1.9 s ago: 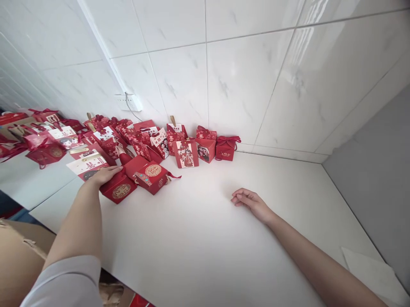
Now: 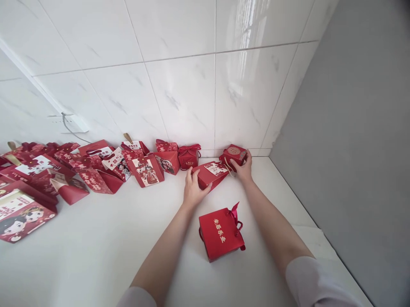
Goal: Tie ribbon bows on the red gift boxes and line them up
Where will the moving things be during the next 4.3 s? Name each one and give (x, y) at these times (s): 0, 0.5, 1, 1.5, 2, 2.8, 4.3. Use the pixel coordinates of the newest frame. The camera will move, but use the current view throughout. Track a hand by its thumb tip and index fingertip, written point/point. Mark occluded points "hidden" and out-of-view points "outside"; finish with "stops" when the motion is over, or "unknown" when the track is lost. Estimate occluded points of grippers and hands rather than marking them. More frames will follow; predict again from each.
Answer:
red gift box with satin bow and red cord handles: (220, 233) (220, 233) (220, 233) (220, 233) (220, 234) (242, 210) (220, 202)
triangular red gift box with white picture: (212, 173) (202, 167) (211, 162) (208, 155) stops
small red gift box with gold emblem and gold rope: (234, 156) (239, 156) (235, 159) (223, 155) stops
left hand: (211, 184)/(200, 169) (198, 180)/(191, 172) (207, 175)/(203, 174) (203, 168)/(202, 171) (203, 187)/(203, 189) (217, 217)/(208, 185) (205, 196)/(212, 192)
right hand: (232, 160)/(248, 150) (255, 159)/(253, 161) (245, 163)/(249, 158) (225, 167)/(229, 159) (236, 252)/(212, 210) (256, 181)/(252, 177) (238, 197)/(233, 196)

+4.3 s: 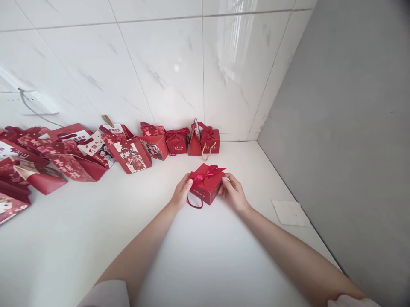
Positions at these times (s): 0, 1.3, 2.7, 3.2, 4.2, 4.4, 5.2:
red gift box with satin bow and red cord handles: (206, 183) (207, 180) (202, 198) (212, 246) (201, 233) (199, 238) (197, 241)
left hand: (191, 178)/(198, 175) (194, 173)/(201, 172) (196, 195)/(194, 194) (200, 231)/(195, 233) (200, 228)/(184, 228) (200, 235)/(184, 229) (197, 239)/(181, 237)
right hand: (223, 177)/(219, 178) (223, 178)/(220, 177) (207, 207)/(206, 214) outside (220, 228)/(225, 227) (218, 223)/(223, 224) (212, 239)/(221, 241)

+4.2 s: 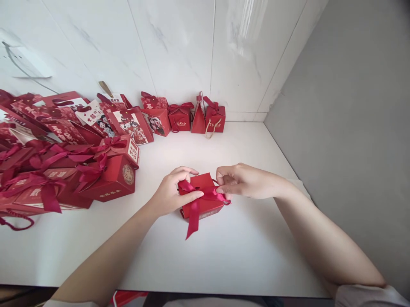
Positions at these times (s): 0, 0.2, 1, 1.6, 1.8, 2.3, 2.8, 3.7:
left hand: (200, 193)/(184, 192) (200, 199)/(184, 194) (197, 202)/(181, 199) (194, 198)/(179, 202) (190, 189)/(180, 202) (188, 183)/(177, 194) (190, 183)/(177, 191) (191, 202)/(179, 207)
right hand: (221, 191)/(226, 191) (219, 186)/(224, 189) (213, 198)/(221, 202) (212, 196)/(224, 208) (212, 192)/(223, 205) (212, 186)/(223, 199) (223, 200)/(229, 207) (222, 183)/(231, 192)

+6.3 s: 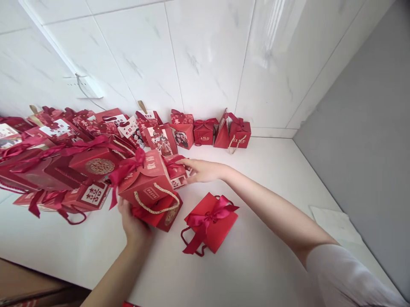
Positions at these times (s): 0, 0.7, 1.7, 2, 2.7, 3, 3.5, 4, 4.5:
light red gift box with gold label and gold rope: (149, 182) (246, 142) (270, 138) stops
red hexagonal gift box with round gold emblem: (161, 211) (239, 170) (255, 165) stops
red gift box with white double-happiness label: (176, 171) (262, 157) (232, 149) stops
small red gift box with gold emblem and gold rope: (97, 162) (97, 162) (97, 162) (140, 190) (199, 165) (219, 156) (211, 145) (210, 148) (210, 148)
left hand: (131, 199)/(149, 190) (211, 152)/(210, 149) (192, 162)/(181, 155) (153, 187)/(130, 174) unknown
right hand: (182, 184)/(174, 165) (251, 170)/(268, 150) (248, 174)/(247, 160) (246, 176)/(244, 163) (240, 183)/(231, 175) (233, 188)/(224, 182) (236, 186)/(228, 182) (238, 186)/(229, 182) (245, 182)/(238, 180)

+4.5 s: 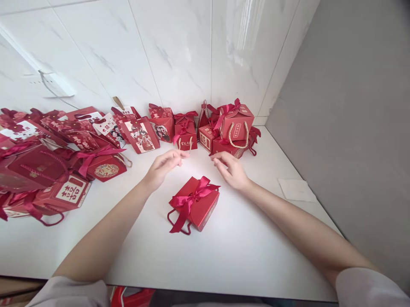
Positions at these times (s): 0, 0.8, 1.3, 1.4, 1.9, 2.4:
red gift box with satin bow and red cord handles: (195, 203) (196, 193) (196, 192) (195, 192) (193, 195) (193, 194)
left hand: (181, 161)/(182, 167) (191, 187)/(176, 201) (191, 186)/(178, 199) (191, 186)/(178, 198) (180, 181)/(180, 172) (180, 183)/(170, 191)
right hand: (216, 163)/(211, 162) (186, 220)/(191, 224) (186, 220)/(189, 224) (186, 220)/(190, 223) (203, 179)/(201, 169) (200, 170)/(208, 181)

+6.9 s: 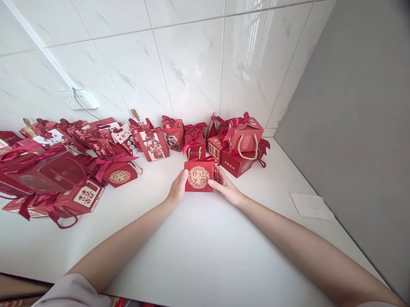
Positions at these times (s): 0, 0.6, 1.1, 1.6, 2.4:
red gift box with satin bow and red cord handles: (199, 177) (202, 173) (199, 177) (186, 167) (185, 160)

